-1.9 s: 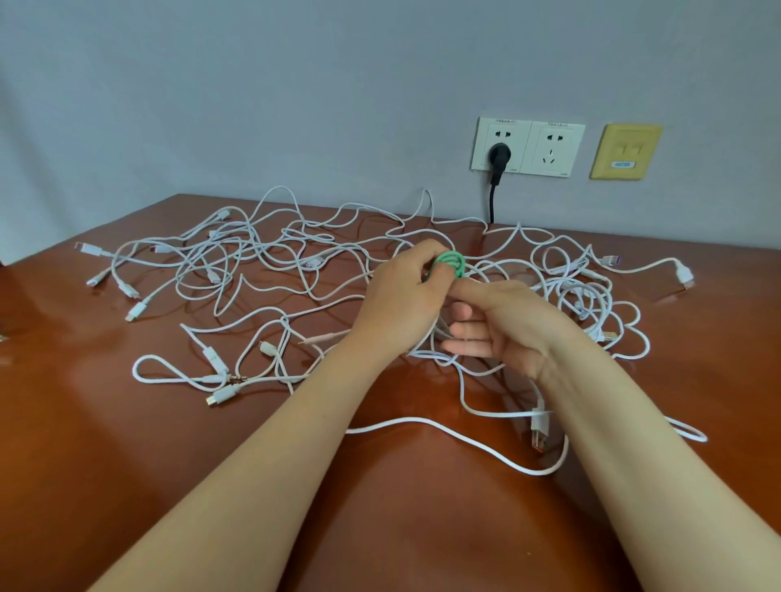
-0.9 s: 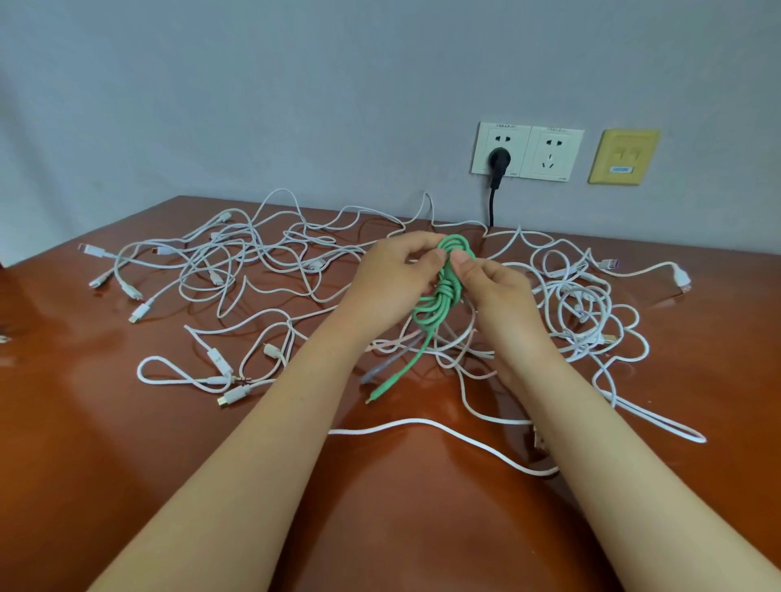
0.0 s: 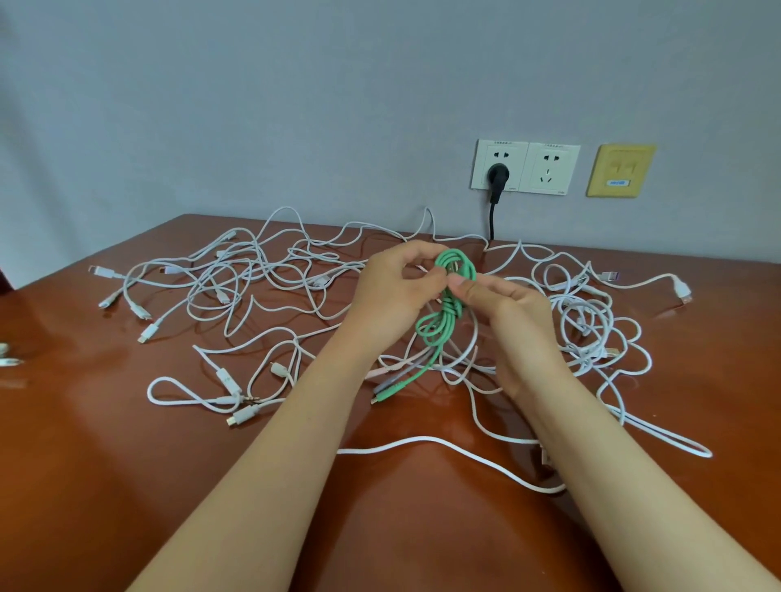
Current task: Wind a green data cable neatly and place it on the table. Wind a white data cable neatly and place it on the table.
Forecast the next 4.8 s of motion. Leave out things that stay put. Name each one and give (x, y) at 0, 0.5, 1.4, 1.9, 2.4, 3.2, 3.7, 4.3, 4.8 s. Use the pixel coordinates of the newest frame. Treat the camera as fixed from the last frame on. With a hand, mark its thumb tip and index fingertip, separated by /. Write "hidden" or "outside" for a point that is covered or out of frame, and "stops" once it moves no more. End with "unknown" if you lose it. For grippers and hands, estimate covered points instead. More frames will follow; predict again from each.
green data cable: (448, 303) (451, 302) (440, 301) (449, 290) (408, 276) (236, 216) (78, 290) (105, 324) (65, 327)
left hand: (443, 271)/(460, 257) (447, 267)/(463, 252) (464, 272)/(470, 267) (465, 266)/(451, 246) (398, 254)/(407, 247) (175, 169)/(167, 178) outside outside/(13, 293) (94, 280)/(130, 284)
right hand: (445, 281)/(439, 278) (447, 277)/(444, 273) (444, 292)/(433, 262) (446, 284)/(463, 256) (401, 316)/(434, 267) (264, 236)/(271, 243) (103, 301)/(84, 297) (114, 318)/(101, 313) (198, 306)/(175, 313)

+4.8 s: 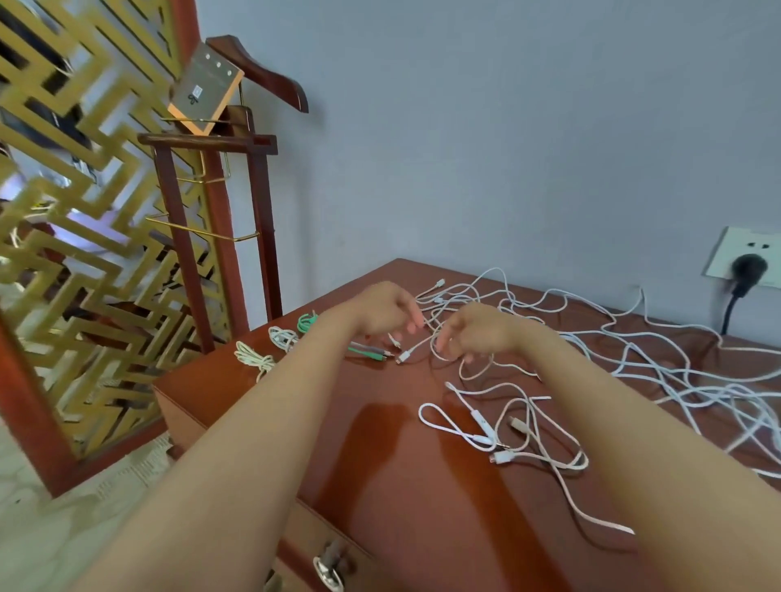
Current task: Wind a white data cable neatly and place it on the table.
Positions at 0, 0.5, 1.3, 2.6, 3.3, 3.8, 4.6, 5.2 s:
white data cable: (583, 515) (571, 505) (637, 437) (715, 401) (690, 387) (663, 402) (638, 403) (694, 432)
left hand: (392, 317)/(418, 326) (515, 424)/(531, 418) (630, 402)/(640, 410) (739, 404)/(733, 398) (688, 373)/(743, 395) (666, 373)/(692, 395) (609, 367)/(631, 359) (732, 378)/(769, 469)
right hand: (454, 351)/(438, 353) (539, 468)/(565, 462) (680, 473)/(669, 455) (757, 405)/(743, 394) (727, 414)/(718, 428) (704, 424)/(693, 430) (689, 425)/(691, 432) (727, 421)/(746, 412)

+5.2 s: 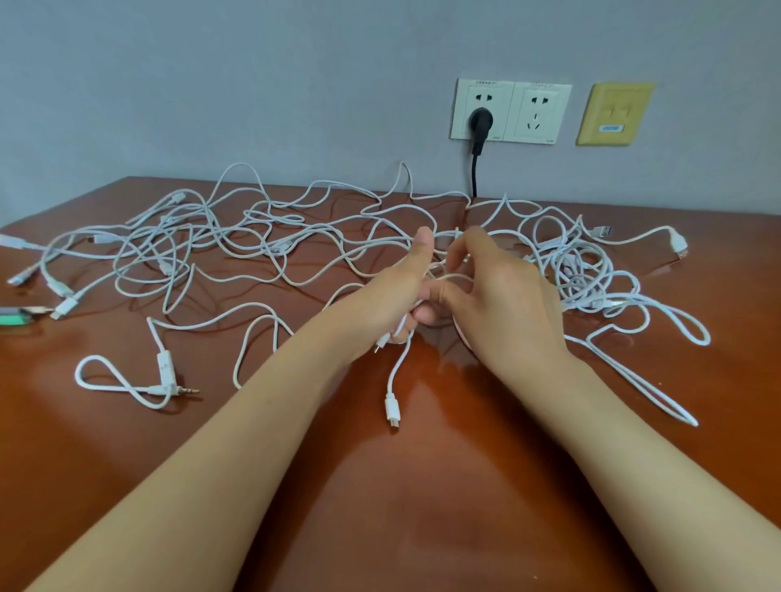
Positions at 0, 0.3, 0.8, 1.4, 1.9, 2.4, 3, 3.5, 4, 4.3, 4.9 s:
white data cable: (425, 293) (438, 291) (392, 255) (393, 250) (396, 254) (357, 291) (411, 292) (411, 282) (422, 278) (422, 269) (384, 252)
left hand: (433, 223)/(460, 309) (456, 250)/(444, 302) (385, 217)/(390, 252) (392, 227)/(406, 256) (391, 231)/(402, 261) (337, 247)/(346, 245) (415, 223)/(426, 287) (417, 225)/(407, 283) (417, 240)/(417, 304) (439, 257)/(425, 299) (383, 219)/(398, 265)
right hand: (431, 271)/(446, 256) (456, 246)/(459, 239) (449, 254)/(448, 251) (416, 278)/(412, 274) (411, 294)/(407, 290) (403, 292)/(404, 294) (392, 288)/(429, 283) (396, 297)/(439, 313) (436, 264)/(427, 293) (438, 264)/(423, 293) (416, 287)/(404, 281)

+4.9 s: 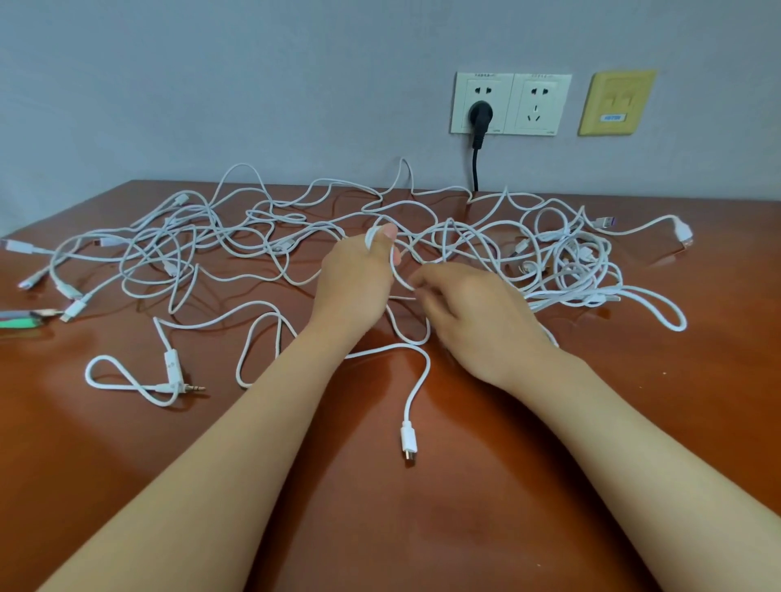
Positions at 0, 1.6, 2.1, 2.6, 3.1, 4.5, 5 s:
white data cable: (384, 248) (402, 293) (411, 307) (363, 268) (387, 259) (353, 281) (399, 291)
left hand: (383, 215)/(399, 260) (397, 207)/(414, 273) (467, 271)/(449, 310) (380, 208)/(388, 246) (412, 217)/(430, 250) (339, 206)/(355, 230) (421, 196)/(428, 274)
right hand: (417, 281)/(405, 276) (396, 284)/(427, 266) (441, 257)/(442, 268) (442, 246)/(449, 280) (427, 275)/(424, 280) (418, 277)/(411, 309) (412, 261)/(445, 255)

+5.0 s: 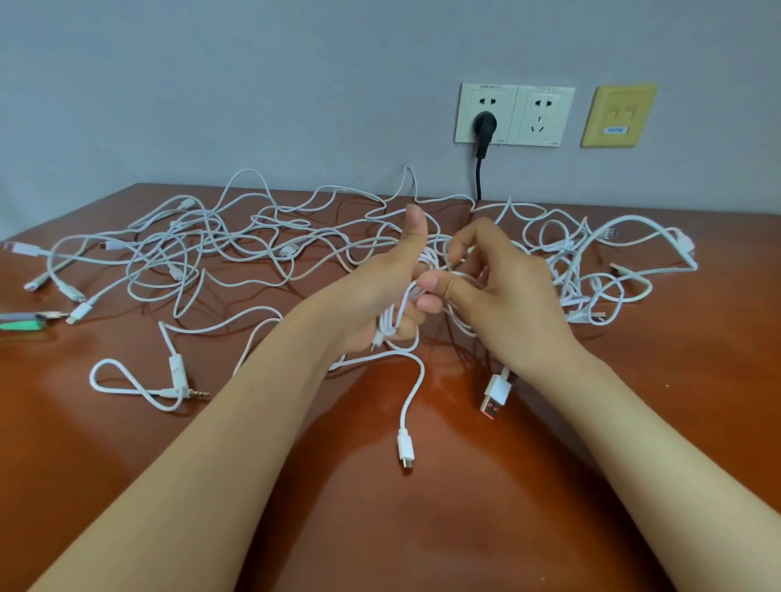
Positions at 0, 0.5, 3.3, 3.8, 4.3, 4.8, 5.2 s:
white data cable: (404, 300) (394, 303) (458, 295) (483, 283) (426, 234) (429, 262) (444, 274)
left hand: (427, 207)/(433, 283) (462, 267)/(433, 297) (454, 315)/(461, 321) (470, 283)/(468, 299) (405, 238)/(414, 241) (439, 262)/(451, 258) (443, 276)/(452, 277)
right hand: (418, 270)/(450, 265) (430, 307)/(430, 303) (463, 247)/(495, 306) (490, 252)/(492, 268) (431, 264)/(435, 281) (434, 259)/(431, 264) (458, 242)/(472, 271)

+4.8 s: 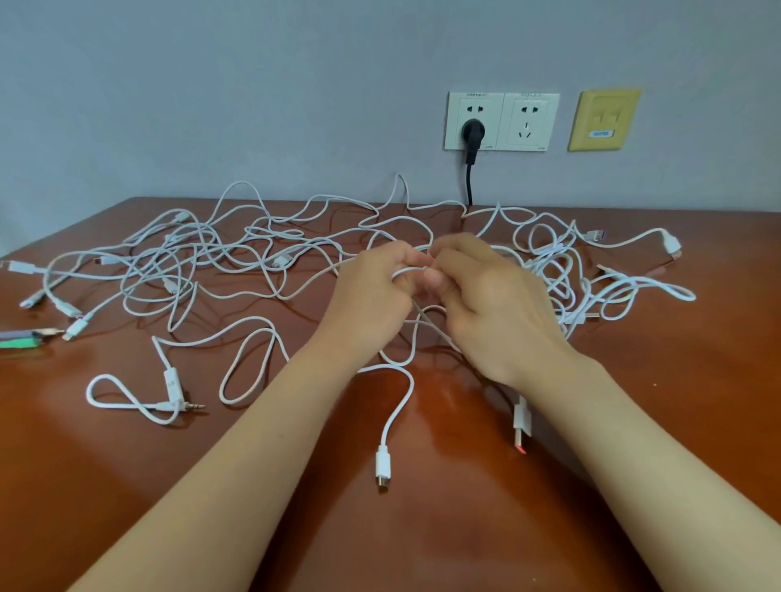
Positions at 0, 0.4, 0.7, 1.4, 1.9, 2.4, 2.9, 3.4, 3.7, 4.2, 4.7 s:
white data cable: (419, 270) (434, 281) (447, 291) (428, 247) (419, 256) (446, 290) (460, 282) (449, 256) (422, 251) (430, 258) (461, 293)
left hand: (429, 269)/(440, 265) (433, 283)/(442, 284) (447, 293)/(455, 296) (411, 247)/(419, 233) (408, 254)/(429, 245) (444, 289)/(463, 283) (451, 274)/(471, 275) (429, 258)/(445, 230) (409, 247)/(424, 235) (424, 258)/(449, 250) (451, 281)/(468, 283)
right hand: (422, 267)/(421, 271) (446, 250)/(461, 277) (448, 253)/(450, 273) (431, 259)/(431, 266) (444, 296)/(440, 278) (443, 269)/(460, 270) (448, 251)/(474, 254) (446, 261)/(443, 270) (431, 273)/(428, 278) (443, 254)/(439, 256) (457, 273)/(455, 264)

